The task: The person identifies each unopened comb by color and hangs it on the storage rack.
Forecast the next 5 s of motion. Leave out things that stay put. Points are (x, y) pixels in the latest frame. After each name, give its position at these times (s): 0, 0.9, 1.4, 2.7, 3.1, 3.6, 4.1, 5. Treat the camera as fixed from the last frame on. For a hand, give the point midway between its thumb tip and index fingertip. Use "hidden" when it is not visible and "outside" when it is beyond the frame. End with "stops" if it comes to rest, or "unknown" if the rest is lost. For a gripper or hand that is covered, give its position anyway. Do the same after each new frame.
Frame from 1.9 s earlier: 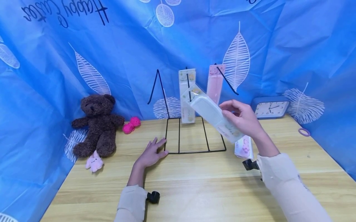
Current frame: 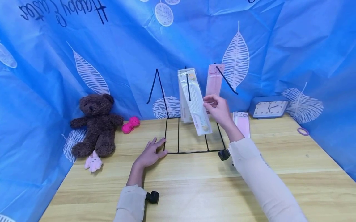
pale green packaged comb: (195, 102) (187, 97) stops
pink packaged comb: (242, 127) (242, 127) (242, 127) (242, 127) (242, 127) (244, 135) (243, 135) (247, 134)
right hand: (204, 101) (202, 102) (209, 108) (240, 122) (246, 124) (249, 126) (249, 129) (251, 129)

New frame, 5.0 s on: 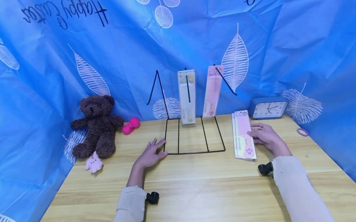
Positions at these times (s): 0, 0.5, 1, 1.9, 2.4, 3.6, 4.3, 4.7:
pink packaged comb: (245, 134) (247, 128) (249, 119) (255, 105) (255, 106) (251, 114) (250, 118) (244, 114)
right hand: (251, 129) (253, 123) (256, 114) (268, 105) (268, 107) (264, 115) (263, 118) (256, 114)

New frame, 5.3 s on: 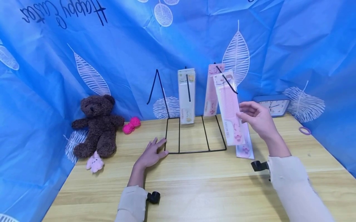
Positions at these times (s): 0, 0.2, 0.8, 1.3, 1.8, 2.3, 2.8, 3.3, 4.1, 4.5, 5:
pink packaged comb: (229, 108) (225, 107) (218, 101) (215, 98) (215, 94) (214, 91) stops
right hand: (238, 110) (234, 108) (226, 102) (222, 98) (222, 97) (225, 98) (232, 104) (240, 112) (247, 122) (246, 126) (249, 126)

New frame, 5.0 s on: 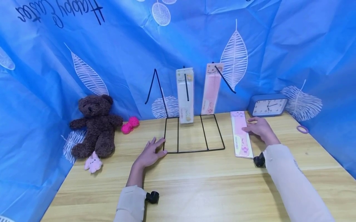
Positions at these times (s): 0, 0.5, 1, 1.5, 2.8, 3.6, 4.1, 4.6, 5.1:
pink packaged comb: (241, 134) (244, 134) (245, 131) (246, 126) (252, 106) (254, 100) (251, 104) (250, 108) (249, 112)
right hand: (247, 125) (250, 124) (250, 120) (250, 113) (259, 96) (265, 91) (262, 98) (260, 101) (259, 105)

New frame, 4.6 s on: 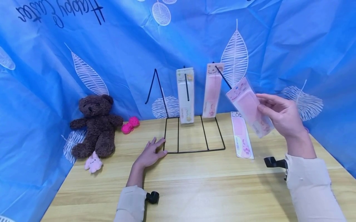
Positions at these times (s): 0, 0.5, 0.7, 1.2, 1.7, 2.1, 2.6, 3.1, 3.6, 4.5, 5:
pink packaged comb: (250, 108) (249, 112) (248, 112) (238, 112) (230, 108) (224, 105) (221, 101) (218, 97) (217, 95) (214, 92) (214, 92)
right hand: (260, 101) (259, 105) (257, 105) (248, 103) (239, 100) (234, 96) (230, 92) (227, 89) (227, 88) (234, 99) (242, 108)

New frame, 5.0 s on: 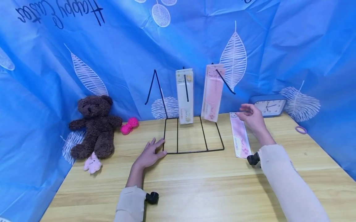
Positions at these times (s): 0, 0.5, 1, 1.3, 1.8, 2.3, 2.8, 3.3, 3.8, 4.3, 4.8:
pink packaged comb: (240, 135) (240, 135) (240, 135) (240, 134) (242, 134) (246, 133) (246, 128) (248, 121) (250, 114) (249, 104) (250, 99)
right hand: (241, 108) (243, 117) (243, 123) (241, 126) (244, 129) (249, 126) (249, 120) (252, 113) (253, 107) (257, 101) (260, 96)

